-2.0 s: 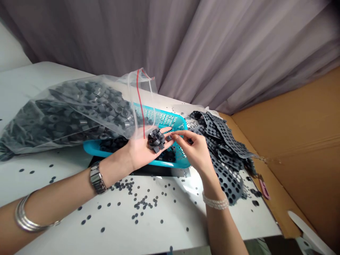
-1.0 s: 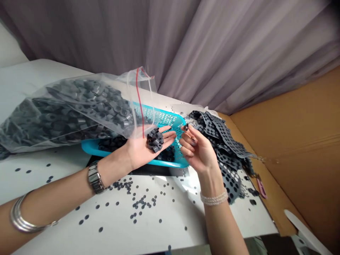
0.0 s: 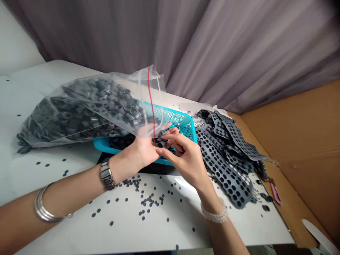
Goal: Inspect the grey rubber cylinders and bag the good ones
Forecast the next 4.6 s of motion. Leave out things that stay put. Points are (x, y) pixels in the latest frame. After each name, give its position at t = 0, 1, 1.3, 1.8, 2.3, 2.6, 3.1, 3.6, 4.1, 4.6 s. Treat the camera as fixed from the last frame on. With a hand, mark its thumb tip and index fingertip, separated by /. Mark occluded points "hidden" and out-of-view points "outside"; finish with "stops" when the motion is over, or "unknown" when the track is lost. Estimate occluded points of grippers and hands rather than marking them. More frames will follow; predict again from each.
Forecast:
handful of grey rubber cylinders: (160, 142) (164, 139) (164, 139) (166, 137) stops
small bunch of grey rubber cylinders: hidden hidden hidden (183, 130) (194, 129) (198, 136) (192, 136) (195, 140) (196, 142) (204, 130)
right hand: (161, 147)/(162, 139) (176, 141)/(176, 138) (174, 142)/(172, 136) (186, 131)/(184, 136) (199, 126)/(200, 135) (202, 126)/(197, 129) (179, 129)/(176, 131) (179, 133)/(177, 131) (182, 135)/(179, 132) (204, 122)/(198, 127)

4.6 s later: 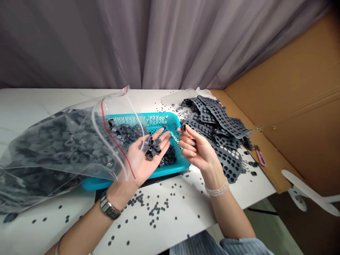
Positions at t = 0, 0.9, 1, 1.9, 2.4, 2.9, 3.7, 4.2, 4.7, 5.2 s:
small bunch of grey rubber cylinders: (187, 135) (180, 146) (181, 145) (185, 144) (176, 148) (178, 143) (188, 138) (183, 134) hidden hidden
left hand: (152, 135)/(161, 128) (154, 135)/(163, 126) (155, 135)/(163, 126) (153, 136)/(162, 128) (152, 135)/(160, 126) (151, 137)/(157, 128) (152, 137)/(158, 128) (151, 137)/(159, 129) (150, 139)/(154, 128) (150, 138)/(153, 132)
right hand: (186, 126)/(181, 132) (164, 144)/(160, 138) (164, 145)/(161, 139) (184, 128)/(181, 142) (162, 146)/(158, 147) (180, 138)/(171, 134) (186, 131)/(181, 135) (183, 126)/(178, 126) (160, 96)/(143, 93) (163, 140)/(156, 139)

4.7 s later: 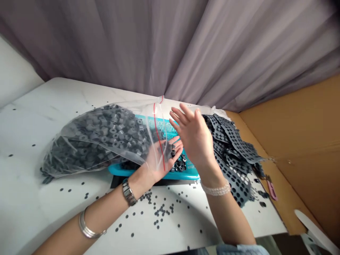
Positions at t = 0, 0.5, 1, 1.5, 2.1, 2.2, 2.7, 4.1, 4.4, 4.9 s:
small bunch of grey rubber cylinders: hidden hidden (179, 148) (190, 145) (191, 145) (191, 145) (189, 155) hidden (192, 155) (196, 155)
right hand: (193, 109)/(176, 103) (181, 146)/(175, 143) (184, 150)/(178, 142) (193, 143)/(190, 142) (185, 144)/(183, 144) (193, 141)/(189, 143) (175, 154)/(173, 150) (175, 151)/(171, 149) (177, 150)/(173, 147) (181, 153)/(176, 148)

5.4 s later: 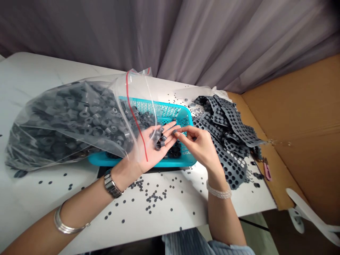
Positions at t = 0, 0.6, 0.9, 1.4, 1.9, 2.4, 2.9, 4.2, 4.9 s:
small bunch of grey rubber cylinders: (191, 137) (190, 134) (189, 132) (189, 138) (188, 143) (186, 141) (181, 129) (182, 126) hidden
right hand: (177, 132)/(176, 135) (182, 127)/(182, 134) (188, 126)/(191, 133) (176, 132)/(172, 134) (172, 143)/(168, 141) (169, 138)/(167, 137) (182, 126)/(181, 131) (185, 123)/(192, 134) (189, 79)/(169, 65)

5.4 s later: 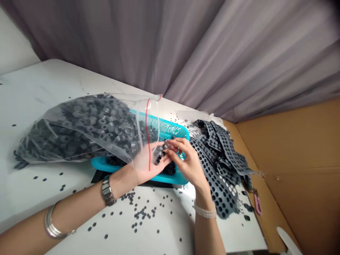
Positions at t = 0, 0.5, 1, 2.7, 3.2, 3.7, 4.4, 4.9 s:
small bunch of grey rubber cylinders: hidden hidden hidden hidden (183, 158) (185, 157) (189, 149) (184, 155)
right hand: (172, 150)/(166, 141) (173, 151)/(169, 149) (171, 153)/(168, 149) (171, 152)/(168, 151) (174, 152)/(167, 149) (172, 151)/(171, 152) (189, 148)/(189, 151) (172, 149)/(172, 146)

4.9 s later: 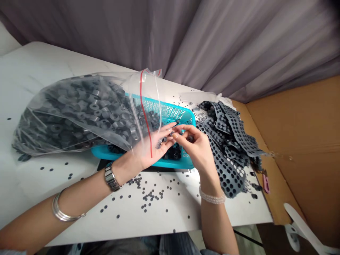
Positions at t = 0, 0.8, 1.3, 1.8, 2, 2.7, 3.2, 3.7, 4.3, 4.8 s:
small bunch of grey rubber cylinders: (190, 139) (189, 140) (188, 141) (188, 141) (193, 141) (192, 139) (191, 137) (189, 142) (186, 145) hidden
left hand: (166, 133)/(171, 117) (166, 123)/(176, 119) (164, 122)/(176, 121) (165, 122)/(177, 121) (166, 125)/(179, 124) (169, 126)/(179, 122) (167, 126)/(180, 125) (164, 122)/(179, 121) stops
right hand: (175, 133)/(176, 130) (173, 134)/(172, 138) (178, 137)/(174, 132) (176, 135)/(177, 135) (195, 126)/(189, 133) (171, 134)/(170, 140) (190, 129)/(187, 136) (175, 135)/(169, 138) (168, 144)/(166, 138) (202, 127)/(202, 123)

